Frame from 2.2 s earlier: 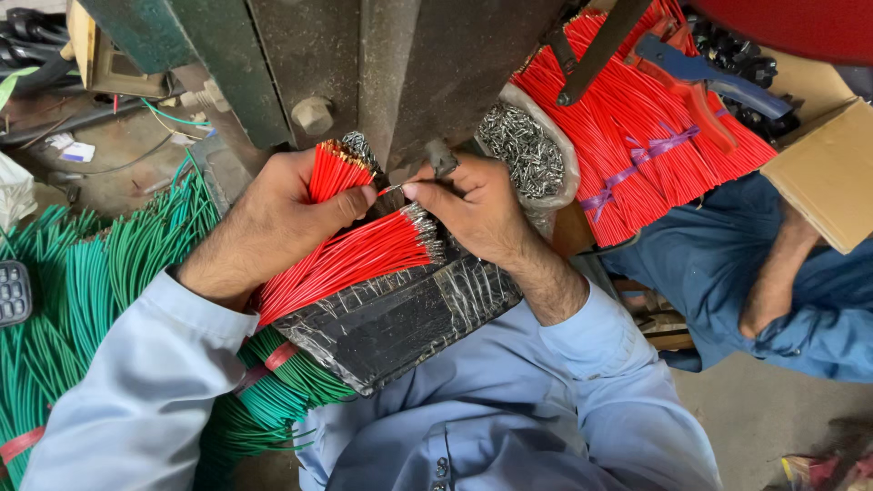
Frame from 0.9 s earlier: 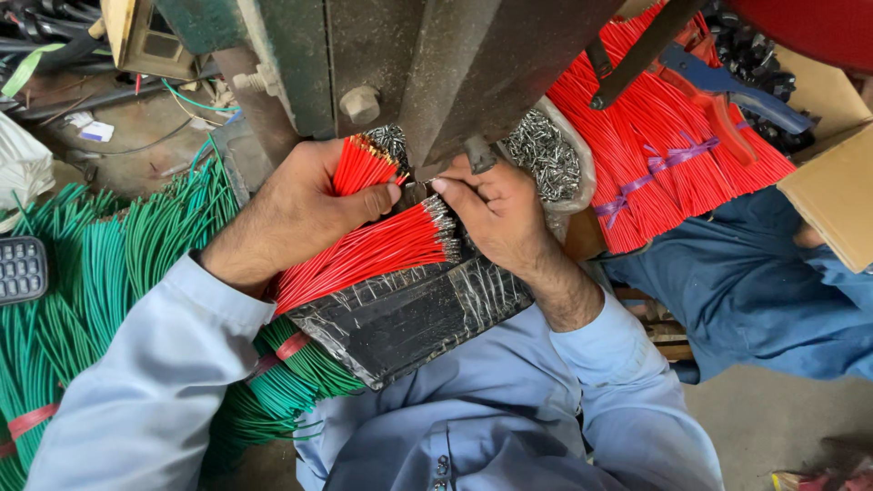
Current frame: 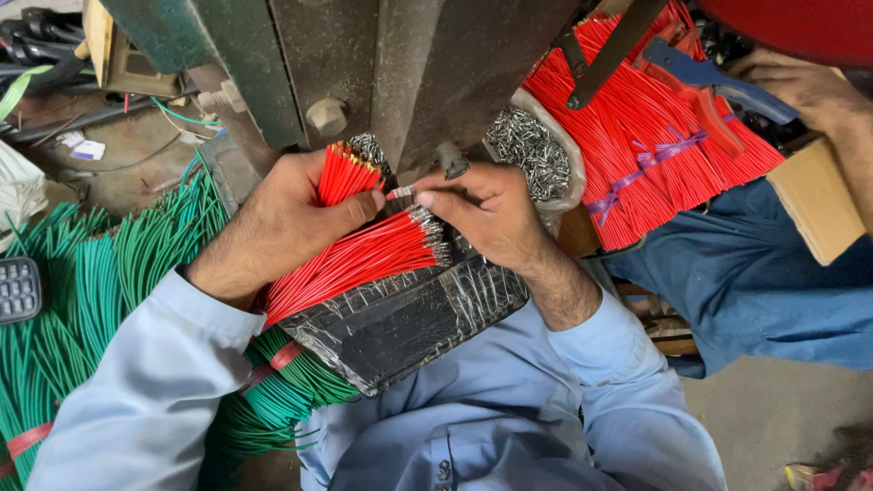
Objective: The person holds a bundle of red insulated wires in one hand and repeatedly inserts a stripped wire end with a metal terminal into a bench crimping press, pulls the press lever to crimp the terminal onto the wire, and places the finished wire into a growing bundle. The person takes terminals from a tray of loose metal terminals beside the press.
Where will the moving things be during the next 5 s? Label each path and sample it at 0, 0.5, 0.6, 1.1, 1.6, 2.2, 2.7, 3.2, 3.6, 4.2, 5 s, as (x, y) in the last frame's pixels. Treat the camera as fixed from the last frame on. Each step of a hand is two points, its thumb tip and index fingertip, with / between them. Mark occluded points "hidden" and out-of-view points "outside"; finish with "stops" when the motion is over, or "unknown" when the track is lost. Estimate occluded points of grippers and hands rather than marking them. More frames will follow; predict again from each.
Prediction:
left hand: (380, 197)/(382, 197) (388, 204)/(390, 199) (386, 204)/(384, 200) (383, 197)/(380, 199) (386, 204)/(386, 196) (386, 201)/(384, 196) (384, 201)/(385, 201) (381, 196)/(383, 192) (379, 197)/(380, 195) (398, 224)/(397, 218) (395, 207)/(395, 200)
right hand: (428, 199)/(424, 192) (469, 219)/(465, 212) (466, 198)/(458, 191) (424, 187)/(428, 189) (425, 199)/(422, 191) (478, 233)/(476, 223) (468, 197)/(467, 189) (428, 185)/(427, 185) (427, 186)/(429, 188) (490, 238)/(483, 222) (492, 213)/(485, 200)

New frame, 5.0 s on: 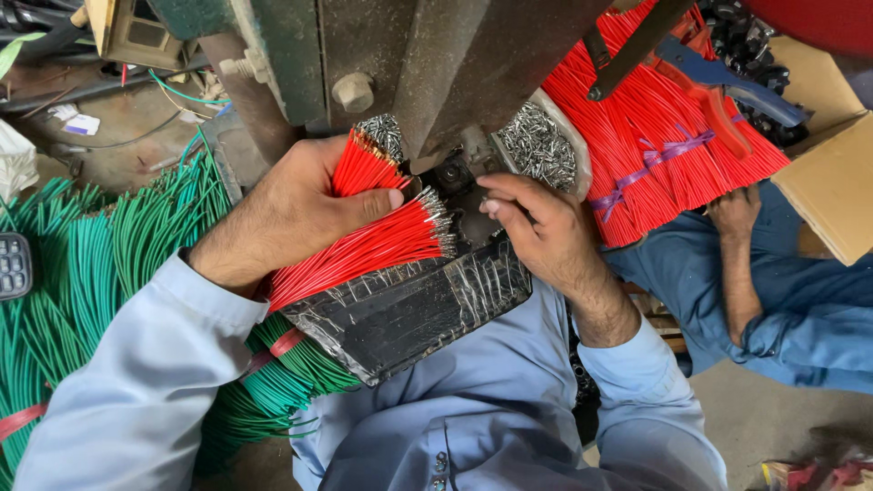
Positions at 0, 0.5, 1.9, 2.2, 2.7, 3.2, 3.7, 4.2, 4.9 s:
left hand: (400, 196)/(399, 190) (395, 192)/(394, 194) (400, 206)/(391, 191) (395, 193)/(392, 193) (398, 194)/(388, 189) (389, 184)/(387, 182) (382, 185)/(379, 182) (389, 208)/(387, 199) (392, 193)/(389, 189)
right hand: (495, 206)/(489, 193) (452, 178)/(445, 176) (493, 244)/(489, 228) (495, 217)/(497, 209) (488, 200)/(492, 191) (434, 175)/(434, 173) (432, 176)/(438, 181) (484, 186)/(479, 174) (552, 149)/(539, 143)

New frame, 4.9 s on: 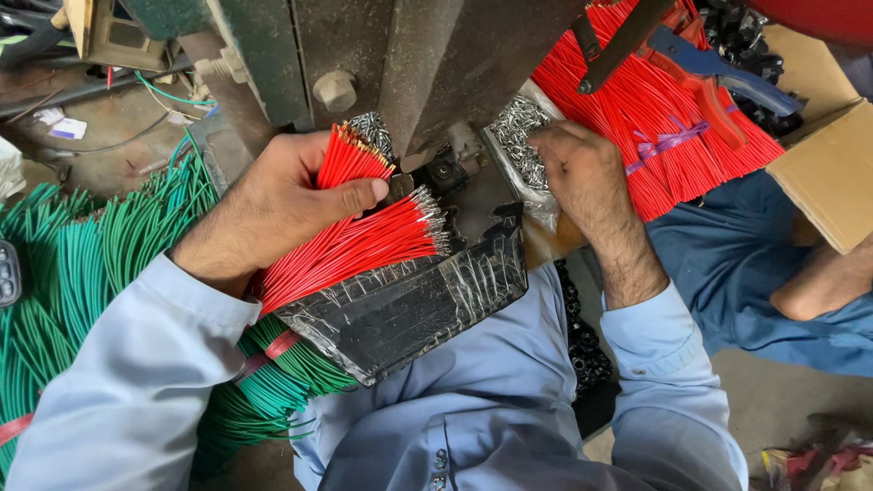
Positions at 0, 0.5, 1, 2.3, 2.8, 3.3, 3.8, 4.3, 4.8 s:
right hand: (547, 143)/(533, 137) (492, 222)/(476, 210) (482, 206)/(474, 197) (420, 177)/(424, 176) (458, 203)/(451, 192) (465, 181)/(459, 179) (421, 176)/(424, 179) (418, 176)/(420, 175) (475, 218)/(471, 205)

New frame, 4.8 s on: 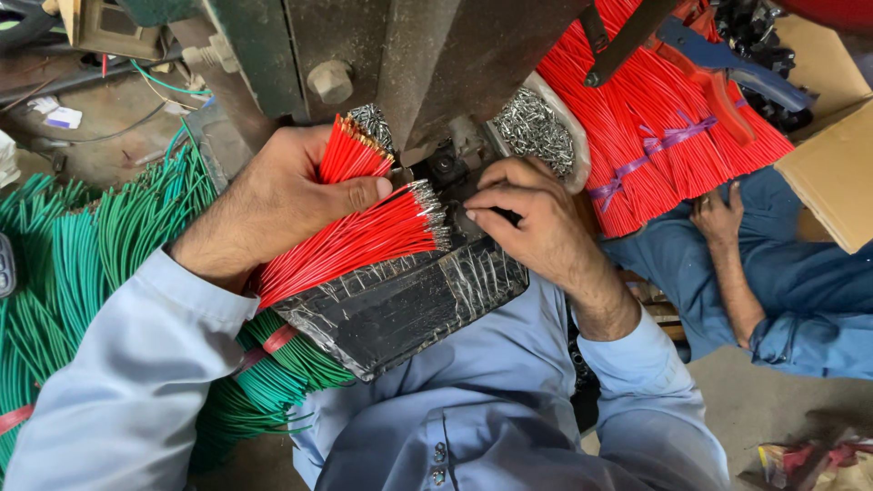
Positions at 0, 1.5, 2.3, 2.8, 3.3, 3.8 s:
right hand: (477, 213)/(473, 199) (435, 185)/(427, 174) (464, 189)/(469, 181) (425, 168)/(430, 173) (418, 165)/(421, 168) (476, 183)/(475, 172)

